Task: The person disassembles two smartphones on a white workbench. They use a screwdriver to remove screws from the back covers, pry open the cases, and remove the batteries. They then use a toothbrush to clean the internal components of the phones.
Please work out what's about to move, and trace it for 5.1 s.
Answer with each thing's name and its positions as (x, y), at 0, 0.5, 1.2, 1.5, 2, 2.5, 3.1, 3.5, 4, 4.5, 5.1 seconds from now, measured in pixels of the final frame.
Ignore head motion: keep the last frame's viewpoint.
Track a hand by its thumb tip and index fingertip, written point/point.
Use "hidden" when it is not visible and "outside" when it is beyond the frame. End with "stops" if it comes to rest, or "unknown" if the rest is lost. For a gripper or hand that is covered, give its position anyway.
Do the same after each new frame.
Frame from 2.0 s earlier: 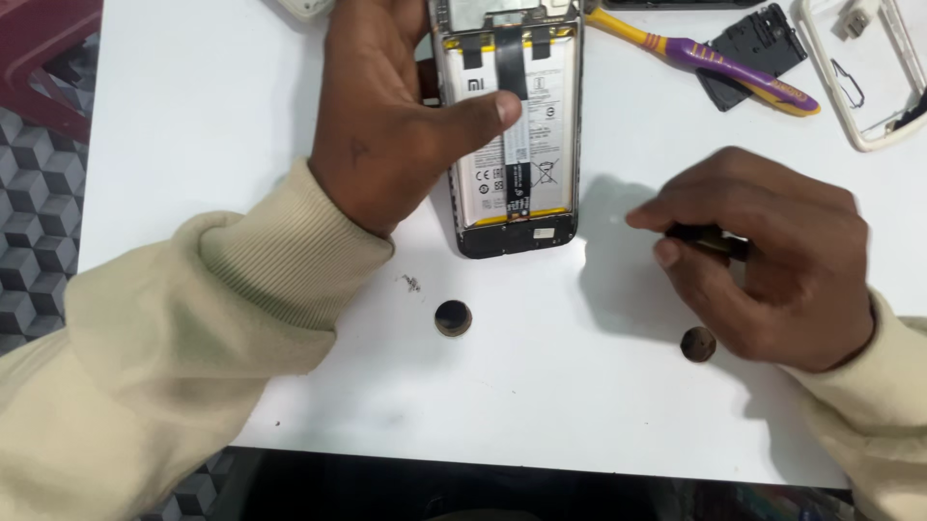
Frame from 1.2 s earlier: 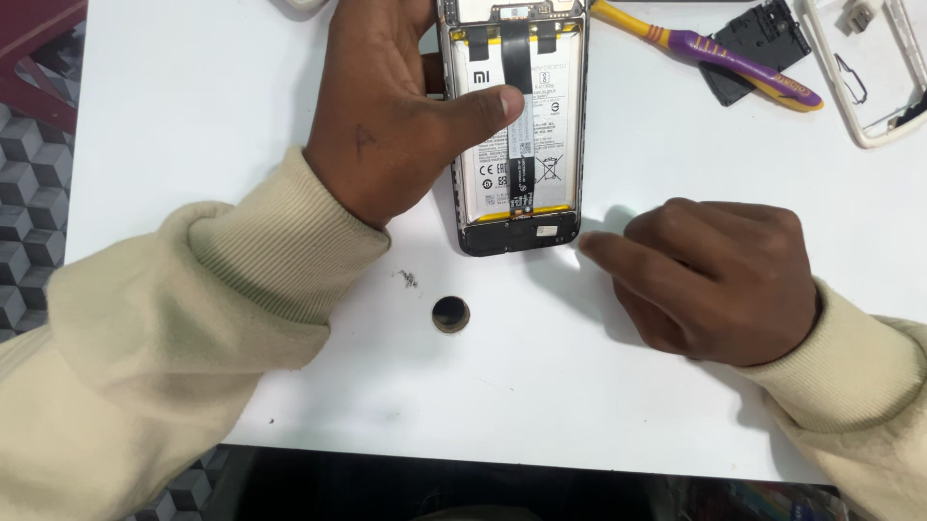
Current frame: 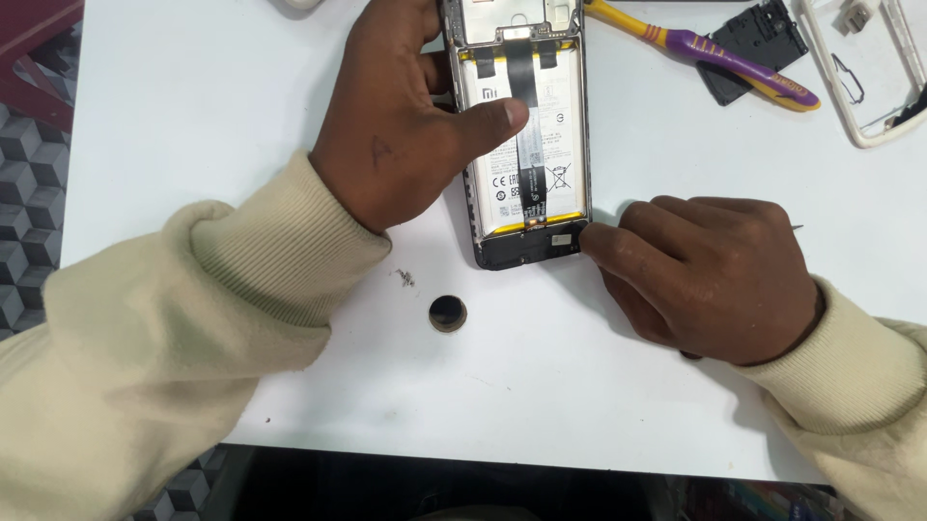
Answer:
opened black Mi smartphone: (521, 109) (472, 136) (506, 161) (504, 158) (523, 147) (536, 144) (551, 143) (566, 145) (569, 152) (567, 163) (578, 158)
green and black screwdriver: hidden hidden (731, 287) (716, 281) (718, 272) (724, 267) (705, 326) (713, 345) (720, 340) (687, 389) (709, 377)
left hand: (516, 113)/(494, 17) (471, 136)/(450, 41) (505, 164)/(454, 17) (505, 163)/outside (530, 151)/outside (538, 153)/outside (549, 149)/outside (567, 147)/outside (566, 159)/(534, 35) (571, 163)/(538, 45) (584, 159)/(550, 59)
right hand: (600, 257)/(597, 234) (658, 319)/(685, 355) (774, 285)/(755, 307) (770, 287)/(740, 301) (783, 294)/(766, 271) (788, 286)/(761, 256) (689, 351)/(680, 296) (682, 362)/(672, 312) (648, 356)/(675, 281) (675, 415)/(627, 326) (664, 395)/(658, 320)

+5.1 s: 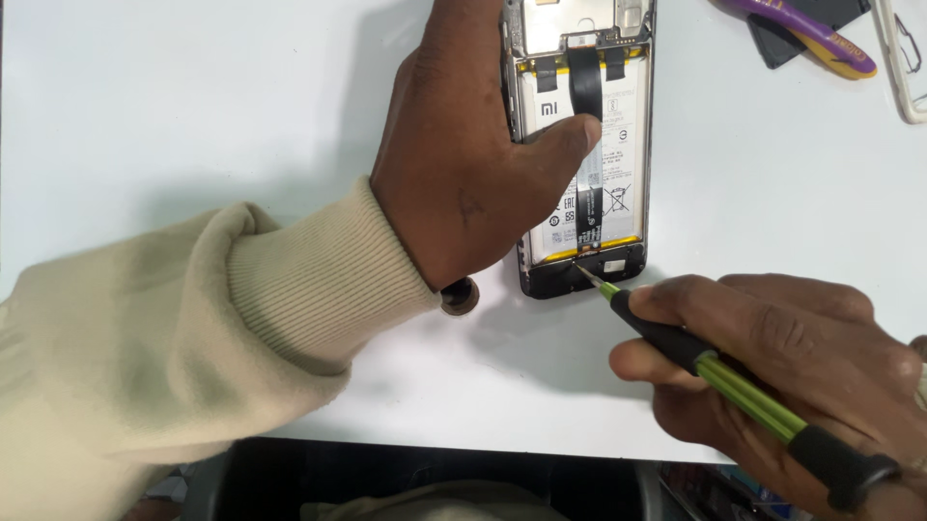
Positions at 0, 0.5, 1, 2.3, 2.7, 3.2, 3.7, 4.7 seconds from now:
opened black Mi smartphone: (582, 119) (580, 114) (457, 134) (415, 55) stops
green and black screwdriver: (705, 365) (701, 349) (846, 121) (898, 124) (890, 111) (823, 267) (784, 295) (748, 316)
white smartphone with black battery: hidden hidden outside outside (602, 215) (599, 211) stops
left hand: (587, 122)/outside (571, 123)/outside (470, 99)/outside (485, 73)/outside (495, 252)/(612, 134) (475, 225)/(590, 143) (481, 227)/(584, 142) (494, 227)/(586, 142)
right hand: (656, 382)/(654, 304) (634, 332)/(695, 289) (793, 130)/outside (869, 121)/outside (913, 103)/outside (863, 286)/outside (769, 340)/(845, 227) (731, 326)/(788, 291)

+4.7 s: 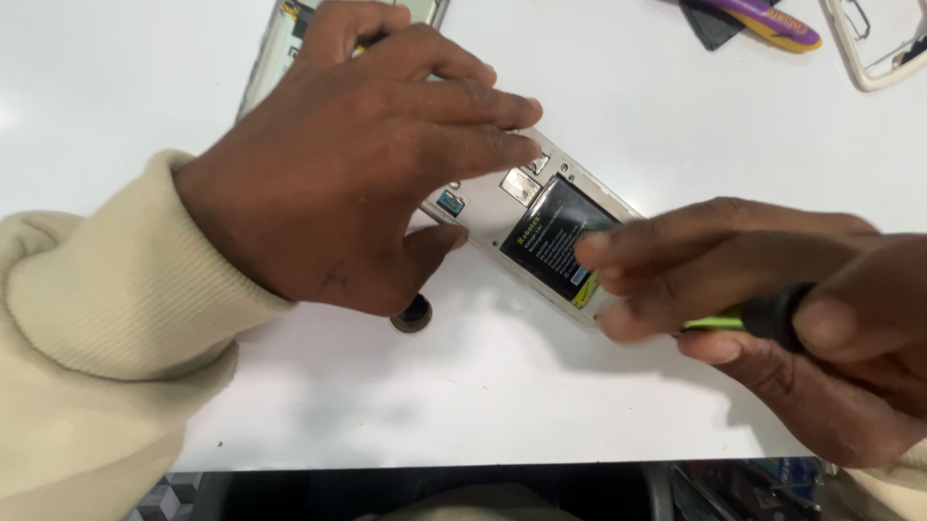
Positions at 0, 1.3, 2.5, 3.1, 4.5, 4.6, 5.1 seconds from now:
green and black screwdriver: (702, 321) (673, 296) (675, 285) (662, 289) (664, 300) (668, 293) (676, 288)
left hand: (442, 244)/(521, 149) (440, 248)/(521, 139) (436, 247)/(516, 150) (432, 248)/(510, 146) stops
right hand: (691, 330)/(733, 294) (655, 351)/(726, 248) (669, 320)/(715, 216) (665, 318)/(715, 219) (639, 343)/(692, 216) (657, 337)/(735, 222) (664, 328)/(760, 213)

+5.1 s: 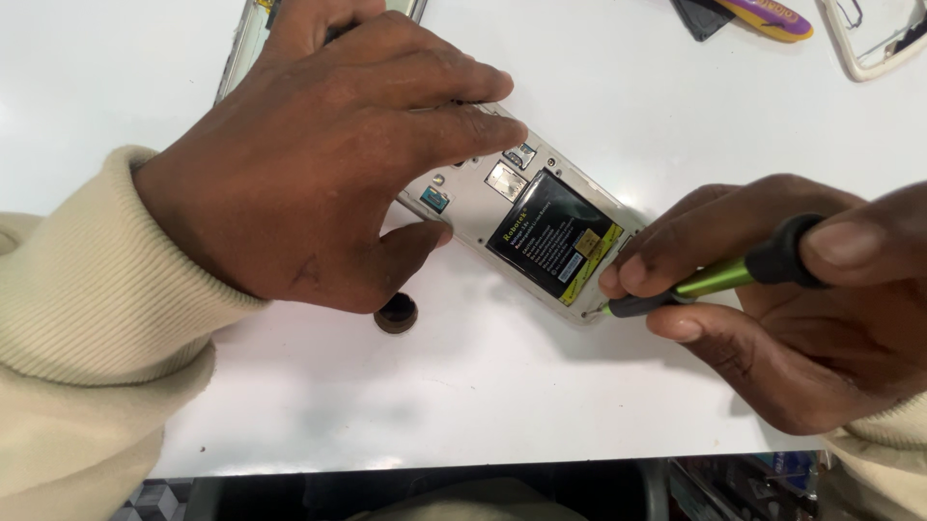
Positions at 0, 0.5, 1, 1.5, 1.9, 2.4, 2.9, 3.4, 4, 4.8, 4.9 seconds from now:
green and black screwdriver: (684, 288) (678, 294) (743, 274) (800, 226) (782, 222) (778, 170) (782, 163) (797, 124) (813, 109) (824, 161) (815, 162)
white smartphone with black battery: (524, 217) (521, 218) (532, 209) (532, 209) (532, 209) (532, 209) (532, 209) (538, 222) (528, 224) (593, 237) (595, 242)
left hand: (428, 241)/(507, 135) (426, 241)/(503, 136) (463, 259)/(516, 153) (552, 306)/(548, 250) (552, 281)/(538, 267) (437, 101)/(454, 82) (414, 106)/(443, 73) (471, 212)/(444, 98) (430, 288)/(436, 113) (479, 333)/(511, 261) (498, 355)/(509, 280)
right hand: (670, 328)/(777, 211) (664, 334)/(773, 215) (701, 303)/(714, 216) (745, 263)/(740, 183) (734, 267)/(755, 157) (725, 190)/(774, 128) (731, 184)/(778, 123) (774, 146)/(822, 106) (805, 132)/(838, 88) (784, 185)/(821, 133) (779, 187)/(819, 133)

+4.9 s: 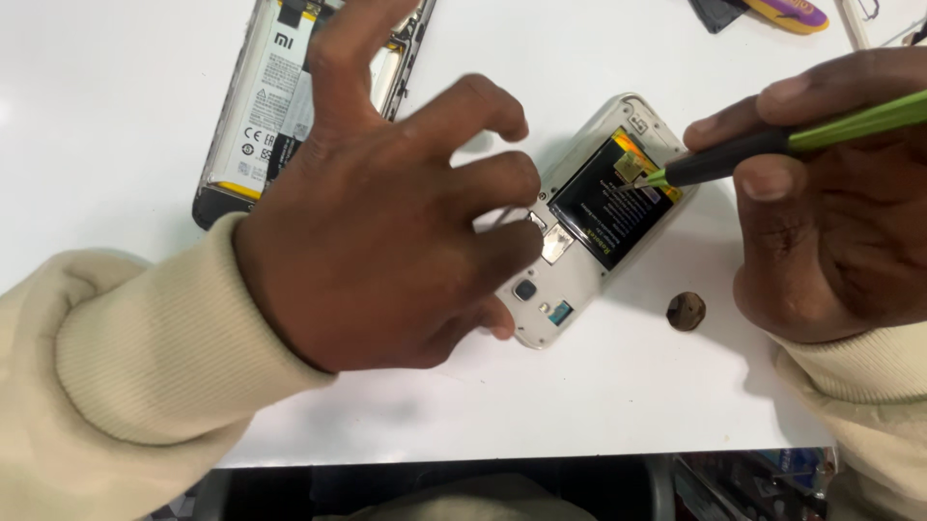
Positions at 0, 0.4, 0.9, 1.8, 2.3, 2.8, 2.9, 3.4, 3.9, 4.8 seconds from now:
green and black screwdriver: (789, 142) (795, 204) (747, 336) (702, 370) (679, 349) (680, 382) (685, 384) (703, 409) (707, 374) (702, 371)
white smartphone with black battery: (588, 220) (587, 218) (594, 212) (600, 219) (602, 215) (608, 209) (609, 205) (619, 194) stops
left hand: (499, 327)/(509, 257) (530, 374)/(526, 281) (538, 279)/(570, 276) (547, 286)/(560, 272) (552, 280)/(557, 273) (556, 280)/(557, 273) (556, 273)/(563, 267) (570, 272)/(571, 264) (569, 273)/(573, 259) (536, 272)/(573, 258)
right hand: (758, 166)/(793, 115) (746, 243)/(780, 165) (730, 326)/(733, 260) (718, 383)/(671, 331) (698, 366)/(670, 315) (611, 395)/(647, 324) (639, 390)/(650, 331) (674, 472)/(621, 306) (647, 384)/(647, 330) (652, 441)/(658, 325)

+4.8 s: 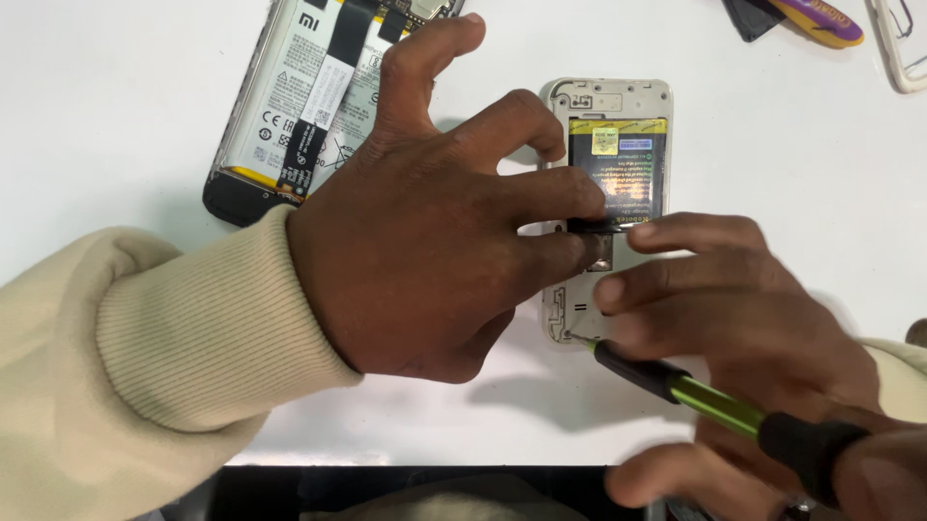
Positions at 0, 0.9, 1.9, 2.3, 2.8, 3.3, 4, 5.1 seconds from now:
green and black screwdriver: (676, 386) (704, 405) (718, 376) (708, 377) (720, 378) (741, 374) outside outside
white smartphone with black battery: (608, 210) (618, 206) (617, 213) (614, 217) (617, 214) (625, 206) (698, 134) (808, 8)
left hand: (526, 283)/(563, 271) (529, 281)/(567, 269) (551, 288)/(573, 273) (551, 292)/(578, 276) (551, 288)/(581, 272) (549, 284)/(578, 270) (652, 262)/(660, 222) unknown
right hand: (627, 450)/(638, 341) (602, 411)/(653, 296) (704, 391)/(721, 315) (705, 392)/(726, 321) (713, 392)/(731, 310) (733, 391)/(749, 307) outside outside/(922, 102)

